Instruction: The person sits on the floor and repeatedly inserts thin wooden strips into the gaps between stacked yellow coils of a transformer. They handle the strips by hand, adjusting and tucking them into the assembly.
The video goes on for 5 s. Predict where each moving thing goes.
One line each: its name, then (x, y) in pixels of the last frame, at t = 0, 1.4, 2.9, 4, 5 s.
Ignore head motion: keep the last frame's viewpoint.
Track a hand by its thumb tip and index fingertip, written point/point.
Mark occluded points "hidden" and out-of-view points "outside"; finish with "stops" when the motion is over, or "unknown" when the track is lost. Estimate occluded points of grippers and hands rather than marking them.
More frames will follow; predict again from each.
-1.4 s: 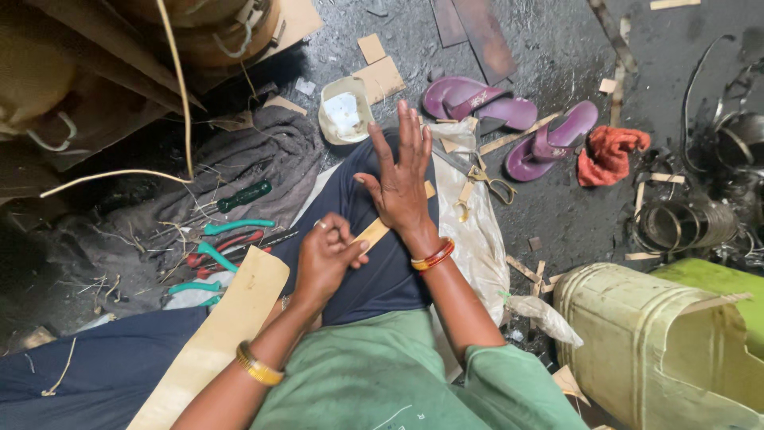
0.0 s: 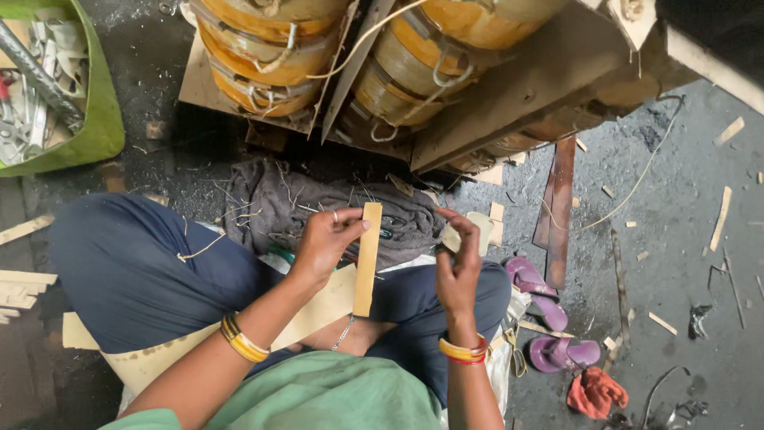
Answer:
folded tan paper strip: (368, 259) (388, 200) (380, 164) (377, 145) (372, 126)
left hand: (366, 224)/(371, 216) (378, 152)/(374, 137) (371, 143)/(372, 133) (364, 149)/(368, 136) (366, 142)/(359, 138)
right hand: (445, 256)/(452, 226) (393, 174)/(383, 176) (375, 151)/(371, 149) (388, 160)/(382, 145) (384, 155)/(372, 135)

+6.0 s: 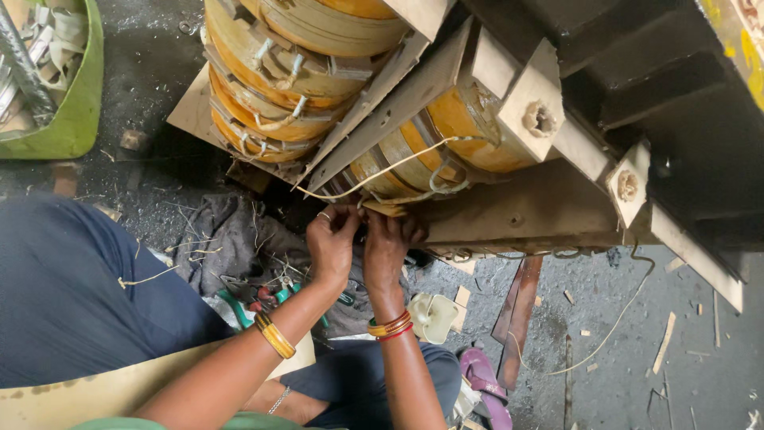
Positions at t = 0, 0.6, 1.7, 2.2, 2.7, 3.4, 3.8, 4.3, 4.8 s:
folded tan paper strip: (383, 209) (363, 216) (360, 229) (362, 190) (360, 213) (354, 238) (369, 209) (363, 216) (358, 222)
left hand: (356, 213)/(359, 213) (354, 230)/(354, 209) (358, 222)/(359, 209) (362, 211)/(360, 209) (359, 222)/(359, 212) (365, 219)/(359, 219) (360, 216)/(360, 209) (354, 210)/(353, 201) (354, 214)/(351, 208)
right hand: (371, 225)/(368, 206) (375, 218)/(373, 206) (376, 228)/(374, 212) (376, 226)/(379, 212) (366, 223)/(364, 211) (378, 238)/(375, 216) (365, 223)/(367, 223) (359, 231)/(368, 206) (372, 221)/(368, 209)

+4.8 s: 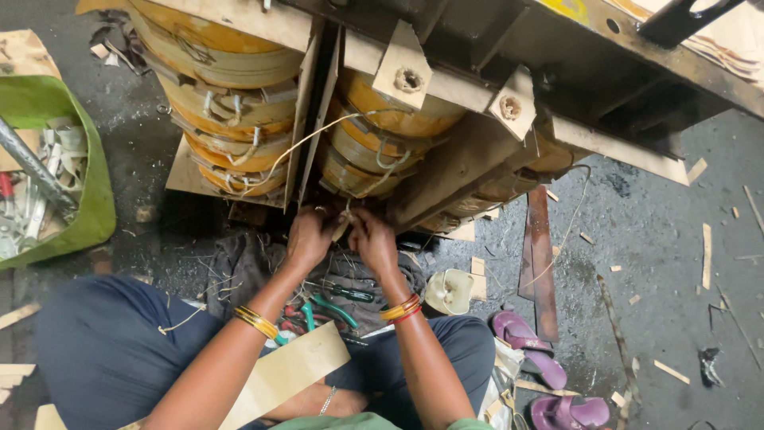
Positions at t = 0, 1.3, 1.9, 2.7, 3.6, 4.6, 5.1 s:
folded tan paper strip: (341, 226) hidden hidden (331, 210) (358, 209) stops
left hand: (335, 219)/(333, 216) (340, 210)/(334, 202) (335, 214)/(332, 209) (327, 210)/(319, 200) (337, 206)/(336, 208) (344, 214)/(351, 208) (353, 213)/(358, 209)
right hand: (354, 221)/(349, 212) (341, 241)/(351, 214) (342, 221)/(336, 223) (430, 291)/(462, 270) (424, 286)/(446, 266) (349, 210)/(349, 200) (361, 212)/(364, 202)

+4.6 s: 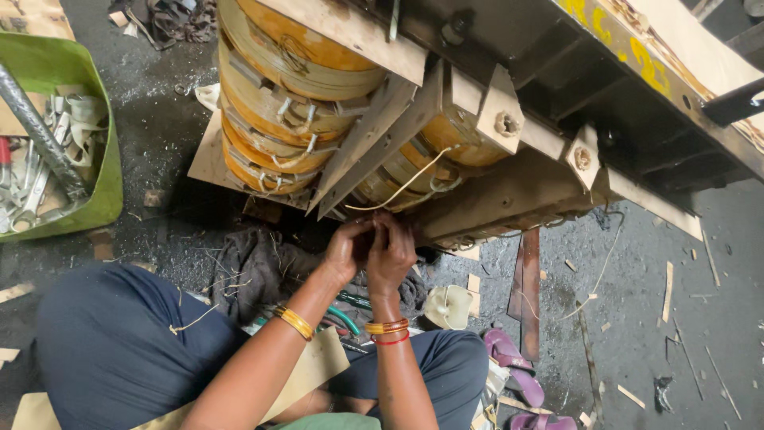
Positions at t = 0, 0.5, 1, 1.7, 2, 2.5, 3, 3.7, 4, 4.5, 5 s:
folded tan paper strip: (381, 221) (378, 222) (383, 224) (376, 219) hidden hidden hidden hidden hidden (401, 222) (401, 222)
long wide tan paper strip: (289, 385) (289, 385) (289, 385) (289, 385) (289, 385) (289, 385) (289, 385) (289, 385) (289, 385) (289, 385) (256, 415)
left hand: (369, 223)/(375, 218) (376, 222)/(379, 219) (374, 223)/(374, 217) (371, 219)/(368, 217) (370, 217)/(367, 214) (374, 225)/(371, 214) (357, 223)/(364, 219) (372, 217)/(369, 211) (379, 214)/(368, 213) (378, 221)/(370, 216) (332, 343)/(319, 333)
right hand: (382, 222)/(384, 213) (390, 224)/(393, 215) (366, 259)/(380, 235) (382, 248)/(386, 220) (383, 238)/(384, 206) (376, 230)/(384, 215) (381, 217)/(378, 211) (385, 225)/(379, 219) (388, 227)/(387, 221) (343, 320)/(359, 319) (350, 335)/(357, 334)

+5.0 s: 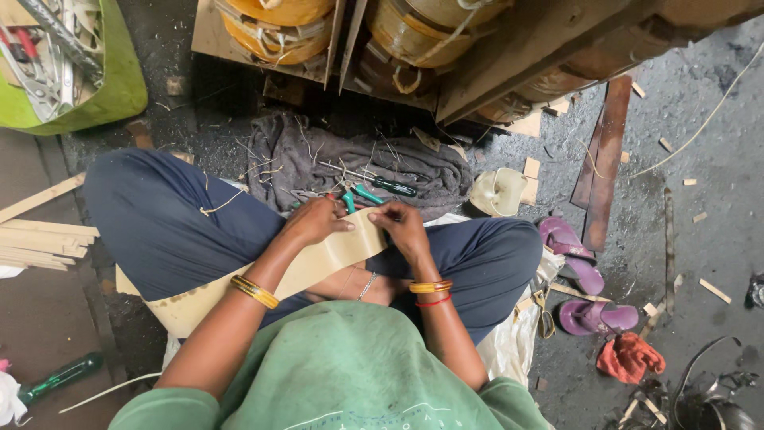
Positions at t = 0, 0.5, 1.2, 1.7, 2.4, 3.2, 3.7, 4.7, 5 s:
long wide tan paper strip: (281, 279) (309, 257) (269, 284) (298, 244) stops
folded tan paper strip: hidden hidden (443, 210) (467, 230) (487, 243) (482, 244) (487, 248) (504, 245) (492, 244)
left hand: (351, 222)/(340, 215) (377, 212)/(365, 213) (376, 193)/(372, 201) (449, 211)/(448, 199) (456, 220)/(470, 222) (469, 230)/(469, 223) (460, 227)/(470, 229) (477, 247)/(480, 241) (462, 254)/(459, 248)
right hand: (371, 217)/(379, 217) (449, 192)/(450, 187) (489, 203)/(484, 210) (514, 230)/(509, 234) (522, 264)/(521, 260) (512, 263)/(518, 259) (518, 268)/(514, 263) (531, 225)/(555, 207) (501, 197)/(538, 173)

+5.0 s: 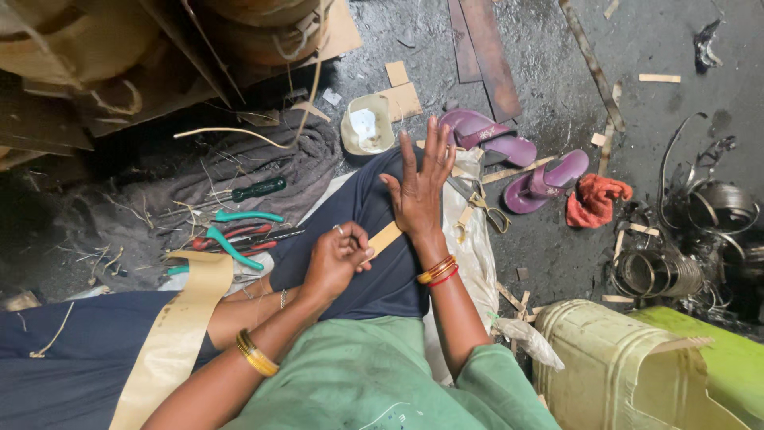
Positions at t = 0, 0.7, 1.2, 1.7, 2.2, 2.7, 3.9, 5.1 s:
folded tan paper strip: (394, 231) (271, 280) (256, 254) (239, 273) (230, 262) (195, 166) (130, 120) (99, 95)
left hand: (372, 250)/(366, 247) (225, 315)/(242, 299) (219, 261)/(220, 245) (208, 227)/(212, 205) (189, 223)/(185, 198) (52, 103)/(13, 73) outside (8, 63)/outside
right hand: (380, 173)/(400, 133) (383, 160)/(389, 137) (386, 172)/(388, 148) (268, 268)/(227, 252) (220, 214)/(203, 191) (164, 119)/(151, 114) (89, 50)/(54, 38) (91, 58)/(73, 42)

